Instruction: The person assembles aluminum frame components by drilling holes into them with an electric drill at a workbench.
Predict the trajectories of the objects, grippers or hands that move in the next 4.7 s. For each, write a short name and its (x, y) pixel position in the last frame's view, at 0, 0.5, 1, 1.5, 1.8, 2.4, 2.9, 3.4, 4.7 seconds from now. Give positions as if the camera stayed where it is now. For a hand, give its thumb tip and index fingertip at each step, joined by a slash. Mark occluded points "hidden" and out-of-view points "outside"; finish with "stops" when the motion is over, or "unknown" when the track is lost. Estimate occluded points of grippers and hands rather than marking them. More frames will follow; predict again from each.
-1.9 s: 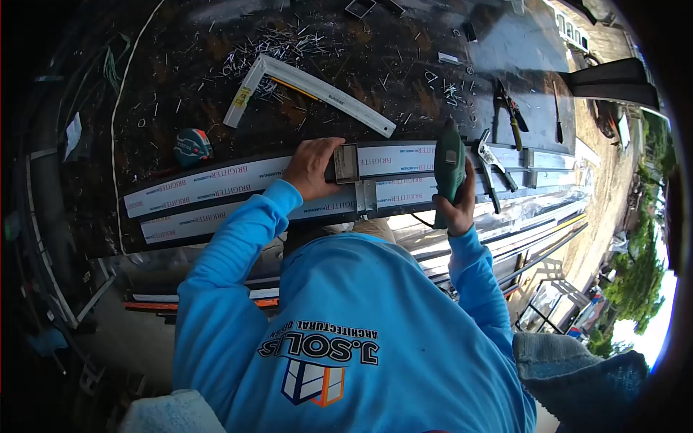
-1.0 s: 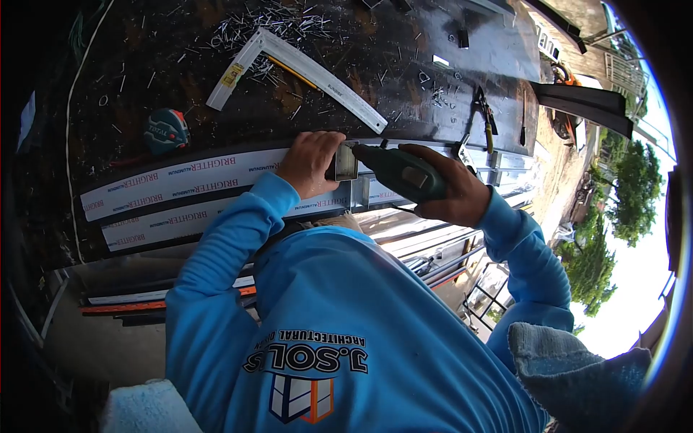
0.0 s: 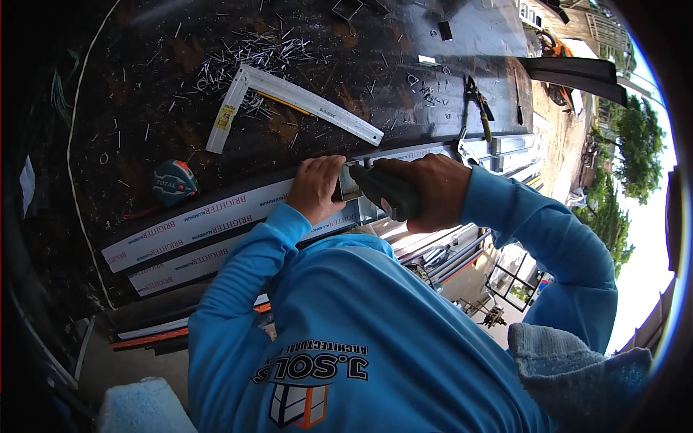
green electric drill: (386, 191) (387, 194) (502, 216) (452, 181) (447, 174) stops
silver hand rivet gun with black grips: (465, 150) (465, 150) (465, 150) (465, 150) (465, 150) (463, 155) (481, 157) (415, 235) (419, 282)
small blind rivet: hidden hidden hidden hidden hidden hidden (543, 200) (447, 322) (402, 325)
left hand: (342, 201)/(345, 158) (344, 200)/(349, 162) (368, 204)/(359, 172) (416, 138)/(412, 126) (435, 90)/(437, 85) (443, 103)/(440, 98) (541, 201)/(538, 199) (425, 335)/(424, 321) (377, 330)/(374, 325)
right hand: (416, 219)/(384, 170) (402, 219)/(380, 172) (488, 241)/(483, 179) (439, 207)/(450, 167) (435, 206)/(452, 170) (461, 174)/(462, 164) (484, 162)/(484, 166) (434, 249)/(424, 240) (428, 294)/(421, 293)

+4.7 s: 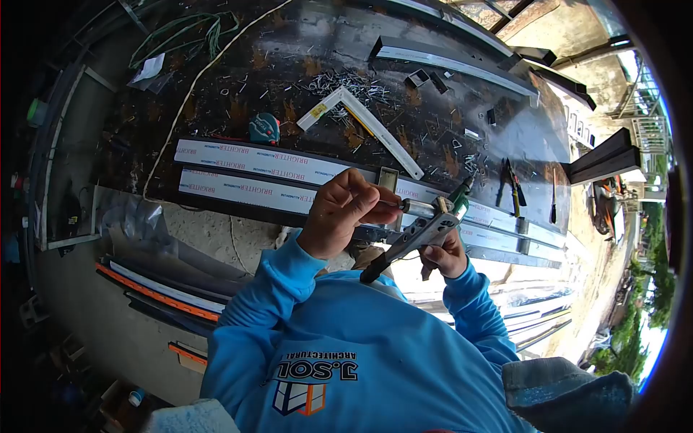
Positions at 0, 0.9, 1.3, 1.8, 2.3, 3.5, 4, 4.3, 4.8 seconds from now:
silver hand rivet gun with black grips: (420, 235) (416, 207) (416, 204) (413, 210) hidden hidden hidden (424, 214) (513, 255)
short rectangular aluminum tube piece: (387, 181) (385, 183) (386, 185) (387, 185) hidden hidden hidden (429, 200) (389, 185)
left hand: (372, 191)/(370, 195) (389, 199)/(380, 189) (392, 205)/(380, 189) (399, 214)/(380, 203) (422, 235)/(412, 233) (395, 251)/(388, 247) (399, 249)/(396, 247) (407, 274)/(409, 262) (379, 200)/(393, 168)
right hand: (426, 249)/(420, 252) (405, 192)/(410, 191) (401, 190)/(411, 184) (396, 190)/(406, 192) (426, 214)/(422, 221) (411, 237)/(407, 233) (409, 223)/(412, 218) (422, 246)/(426, 220) (524, 269)/(523, 266)

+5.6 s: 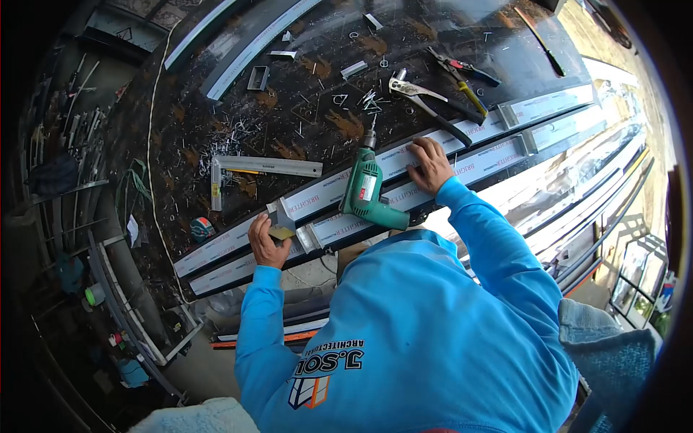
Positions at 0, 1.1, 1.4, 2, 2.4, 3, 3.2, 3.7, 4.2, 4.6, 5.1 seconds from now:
short rectangular aluminum tube piece: (281, 232) (225, 102) stops
small aluminum bracket: (283, 55) (283, 55) (283, 55) (283, 55) (283, 55) (283, 55) (283, 55) (283, 55) (291, 54) (299, 99) (267, 206)
left hand: (283, 235)/(269, 220) (281, 179)/(270, 156) (239, 249)/(229, 236) (305, 254)/(271, 212) (307, 248)/(282, 211) (300, 250)/(284, 235) (269, 231)/(255, 225) (270, 137)/(263, 133) (283, 65)/(285, 54) (303, 100)/(295, 94) (275, 195)/(263, 190)
right hand: (412, 167)/(412, 144) (274, 310)/(252, 293) (218, 355)/(196, 341) (342, 223)/(371, 189) (341, 216)/(380, 180) (351, 213)/(372, 173) (355, 219)/(370, 176) (359, 221)/(374, 176) (356, 226)/(378, 176) (388, 152)/(390, 131) (347, 74)/(339, 66)

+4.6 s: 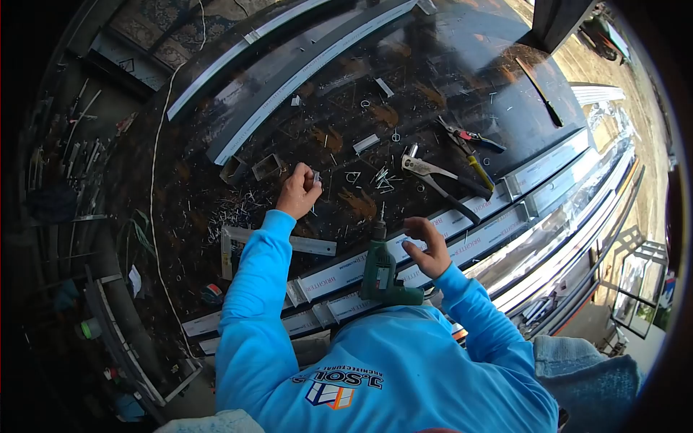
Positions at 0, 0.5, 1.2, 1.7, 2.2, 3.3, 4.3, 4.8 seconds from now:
small aluminum bracket: (313, 179) (285, 287) (288, 238) (298, 226) (235, 245) hidden hidden hidden
small aluminum bracket: (366, 143) (354, 147) (300, 247) (307, 220) (243, 243) (234, 245) (358, 314) (454, 345)
left hand: (319, 184)/(310, 177) (294, 279)/(281, 272) (292, 238)/(287, 231) (310, 230)/(293, 221) (241, 251)/(231, 242) (228, 257)/(224, 248) (361, 327)/(352, 307) (448, 357)/(451, 351)
right hand: (406, 245)/(407, 222) (360, 151)/(352, 142) (334, 170)/(332, 166) (304, 214)/(303, 212) (238, 245)/(236, 241) (225, 214)/(216, 200) (361, 334)/(360, 321) (458, 344)/(462, 334)

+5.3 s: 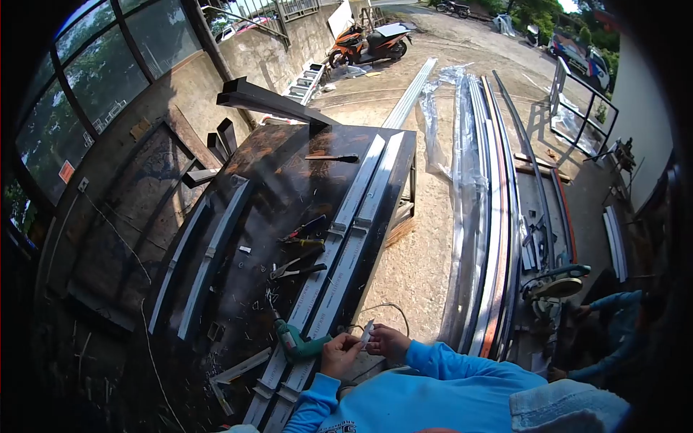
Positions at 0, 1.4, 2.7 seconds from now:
small aluminum bracket: (366, 334) (371, 341) (334, 352)
left hand: (362, 343)/(358, 342) (337, 352)/(327, 323) (317, 339)/(310, 332)
right hand: (372, 330)/(373, 328) (371, 348)/(372, 337) (332, 360)/(329, 348)

